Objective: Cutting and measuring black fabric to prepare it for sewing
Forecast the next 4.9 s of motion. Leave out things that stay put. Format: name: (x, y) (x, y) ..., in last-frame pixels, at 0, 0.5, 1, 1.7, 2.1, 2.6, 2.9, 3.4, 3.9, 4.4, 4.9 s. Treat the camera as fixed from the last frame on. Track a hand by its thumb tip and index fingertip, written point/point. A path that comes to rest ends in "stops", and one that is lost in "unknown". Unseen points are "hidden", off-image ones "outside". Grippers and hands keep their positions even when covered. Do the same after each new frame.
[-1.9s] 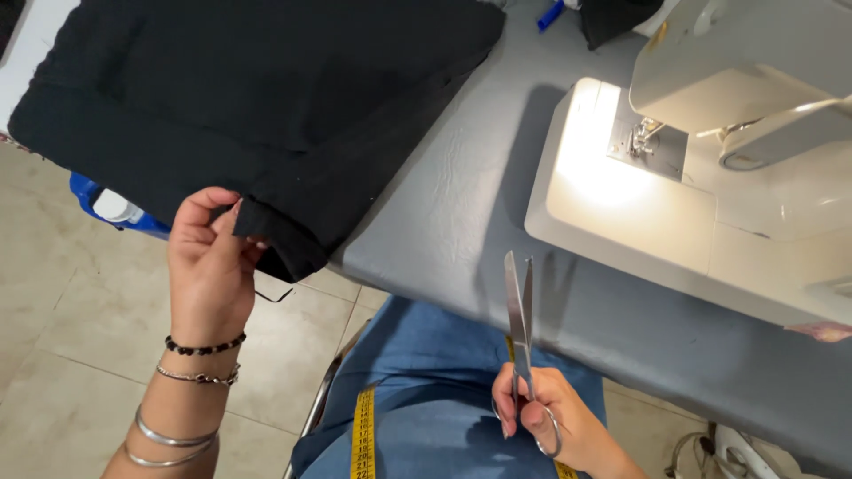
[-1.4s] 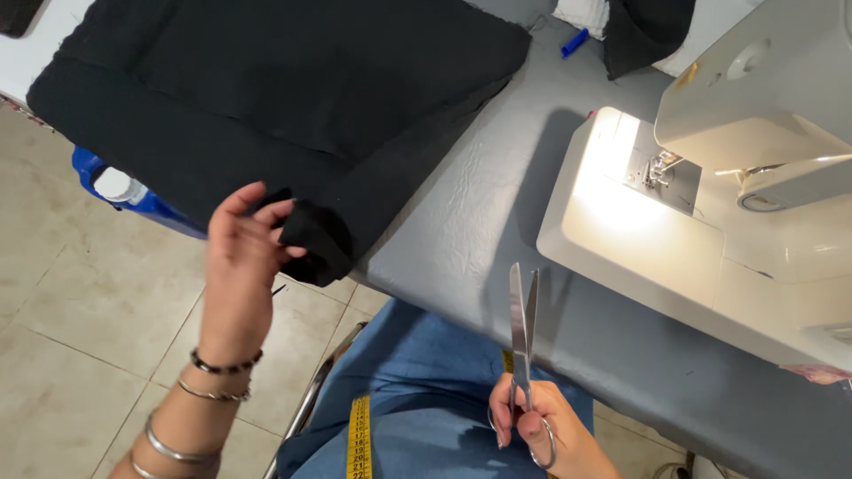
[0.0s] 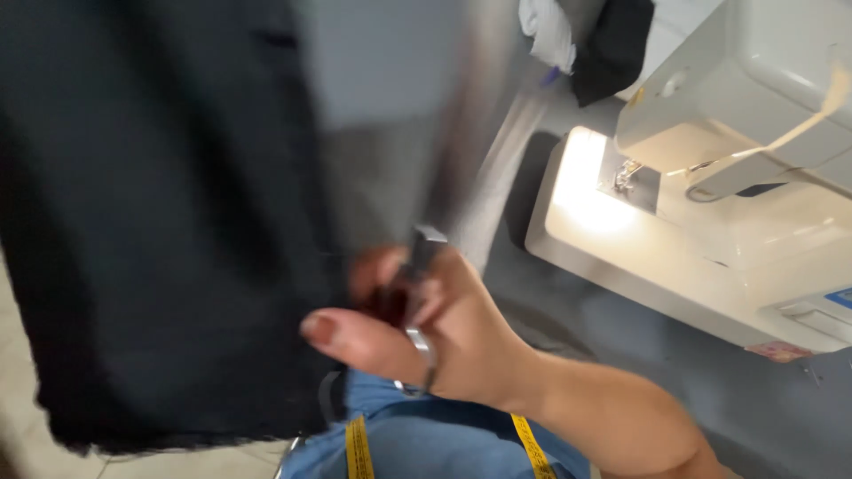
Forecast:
black fabric piece: (166, 226) (361, 178) (366, 204) (294, 209) (299, 221) (308, 224) (315, 228) (319, 236) (321, 224) (311, 221) (309, 224)
metal scissors: (433, 226) (468, 305) (453, 321) (463, 396) (411, 411) (419, 400) (448, 409) (433, 377) (451, 401) (420, 407) (416, 398)
right hand: (317, 336)/(389, 350) (419, 328)/(446, 350) (412, 342)/(447, 358) (420, 415)/(423, 419) (381, 432)/(390, 434) (390, 419)/(393, 429) (426, 444)/(441, 446) (420, 416)/(477, 406) (446, 449)/(497, 436) (394, 427)/(398, 433) (386, 420)/(388, 433)

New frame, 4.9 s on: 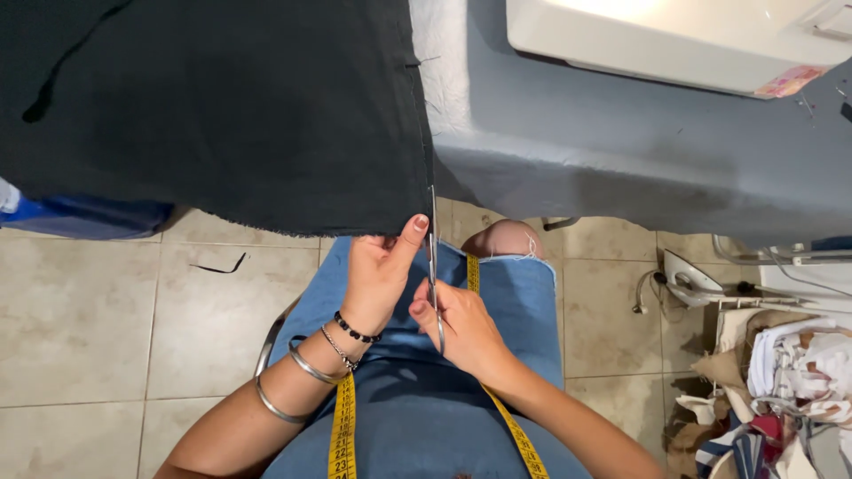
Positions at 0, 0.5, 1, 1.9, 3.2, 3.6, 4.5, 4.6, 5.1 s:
black fabric piece: (226, 113) (228, 114) (228, 113) (232, 85) (259, 121) (258, 120) (263, 126) stops
metal scissors: (434, 270) (437, 281) (434, 261) (428, 278) (447, 272) (446, 278) (450, 265) (451, 266) (452, 254)
left hand: (423, 216)/(423, 204) (423, 222)/(399, 270) (414, 249)/(423, 265) (391, 215)/(399, 209) (419, 251)/(418, 227) (420, 251)/(419, 225) (421, 268)/(426, 245) (421, 268)/(426, 246) (424, 291)/(430, 286)
right hand: (412, 301)/(417, 314) (414, 315)/(426, 330) (414, 292)/(424, 308) (413, 308)/(421, 322) (428, 303)/(428, 316) (427, 309)/(429, 324) (431, 298)/(440, 322) (431, 300)/(439, 322) (435, 289)/(444, 310)

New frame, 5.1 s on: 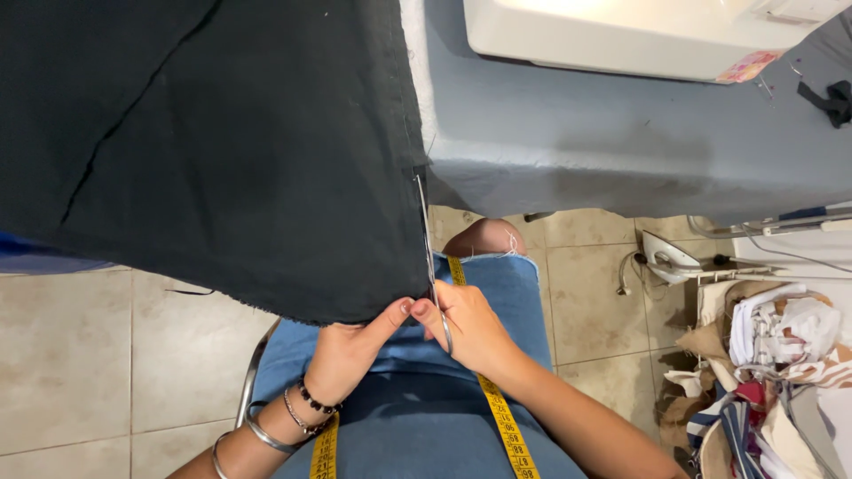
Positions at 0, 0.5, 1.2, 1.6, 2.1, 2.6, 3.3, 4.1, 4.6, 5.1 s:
black fabric piece: (226, 149) (228, 154) (235, 154) (235, 155) (240, 154) (245, 146) (246, 146) (251, 149) stops
metal scissors: (430, 263) (431, 265) (430, 255) (429, 253) (430, 257) (428, 248) (430, 254) (431, 244) (432, 223) (435, 234)
left hand: (405, 305)/(411, 298) (405, 318)/(408, 294) (405, 327)/(411, 300) (404, 332)/(410, 306) (401, 328)/(407, 304) (400, 343)/(404, 309) (397, 339)/(404, 310) (394, 342)/(400, 308) (394, 347)/(399, 317) (388, 339)/(394, 317)
right hand: (416, 303)/(428, 321) (415, 303)/(426, 320) (414, 294)/(428, 311) (411, 290)/(432, 305) (411, 293)/(423, 314) (412, 287)/(424, 298) (411, 289)/(426, 312) (412, 278)/(431, 303) (416, 259)/(436, 279) (412, 267)/(443, 290)

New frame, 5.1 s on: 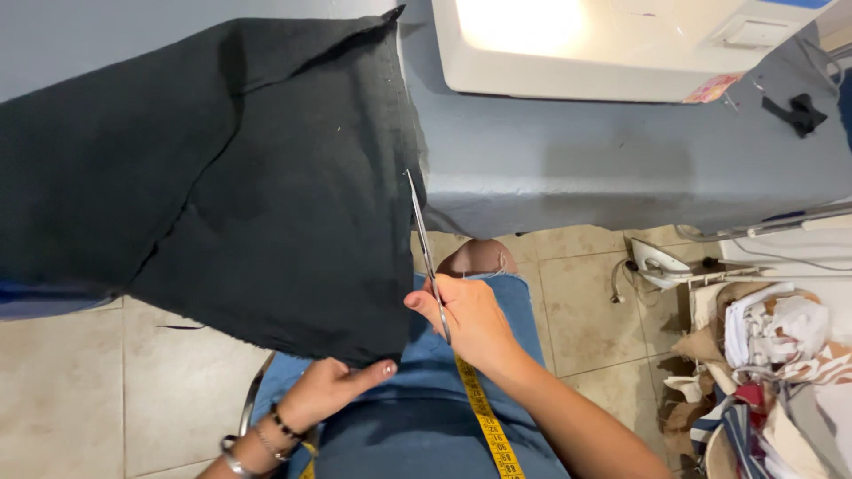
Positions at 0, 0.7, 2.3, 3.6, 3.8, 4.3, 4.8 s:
metal scissors: (429, 259) (428, 254) outside outside outside outside outside
left hand: (387, 366)/(392, 343) (363, 30)/(336, 23) unknown
right hand: (408, 293)/(440, 314) (412, 295)/(428, 311) outside outside outside outside outside

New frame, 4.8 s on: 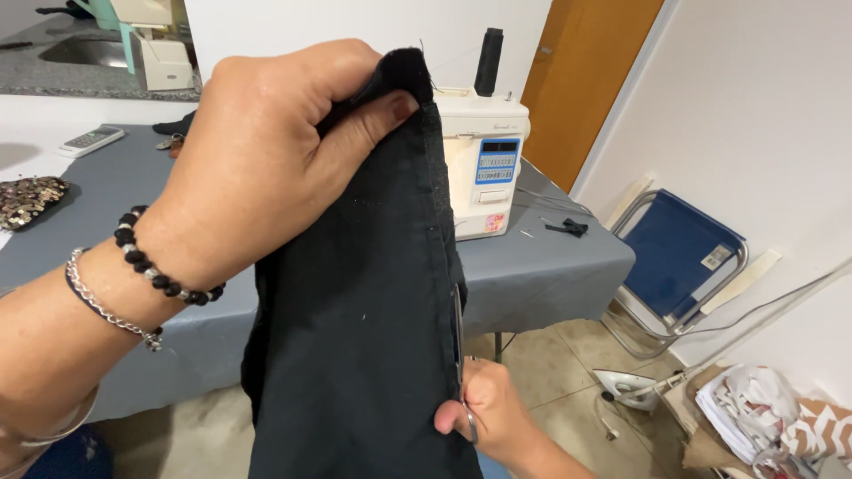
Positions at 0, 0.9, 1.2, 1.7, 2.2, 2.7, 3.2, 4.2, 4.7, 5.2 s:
black fabric piece: (362, 299) (355, 317) (356, 323) (350, 328) (355, 343) (359, 350) (359, 351) (360, 367) (355, 369) (353, 378)
metal scissors: (461, 362) (452, 356) (447, 347) (449, 348) (447, 345) (443, 343) (446, 339) (445, 336) (448, 335) (455, 324)
left hand: (402, 99)/(348, 127) (401, 141)/(351, 161) (408, 166)/(361, 181) (395, 170)/(361, 195) (405, 200)/(363, 222) (404, 211)/(359, 243) (401, 214)/(359, 245) (413, 252)/(353, 266) (414, 255)/(353, 270) (418, 267)/(367, 288)
right hand: (444, 417)/(468, 406) (435, 408)/(465, 398) (440, 406)/(456, 385) (426, 398)/(458, 397) (431, 398)/(462, 381) (430, 397)/(462, 383) (429, 392)/(452, 390) (435, 389)/(459, 383) (428, 379)/(461, 384) (442, 375)/(459, 382)

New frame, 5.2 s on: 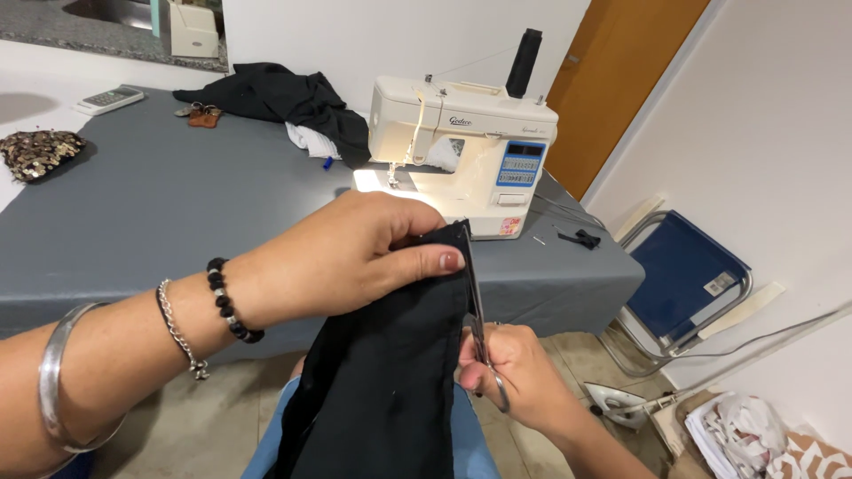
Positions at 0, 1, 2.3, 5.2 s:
metal scissors: (479, 322) (478, 322) (503, 287) hidden
left hand: (454, 259)/(400, 276) (456, 262)/(408, 286) (451, 231)/(415, 264) unknown
right hand: (466, 371)/(476, 381) (476, 374)/(481, 371) (484, 343)/(462, 318) unknown

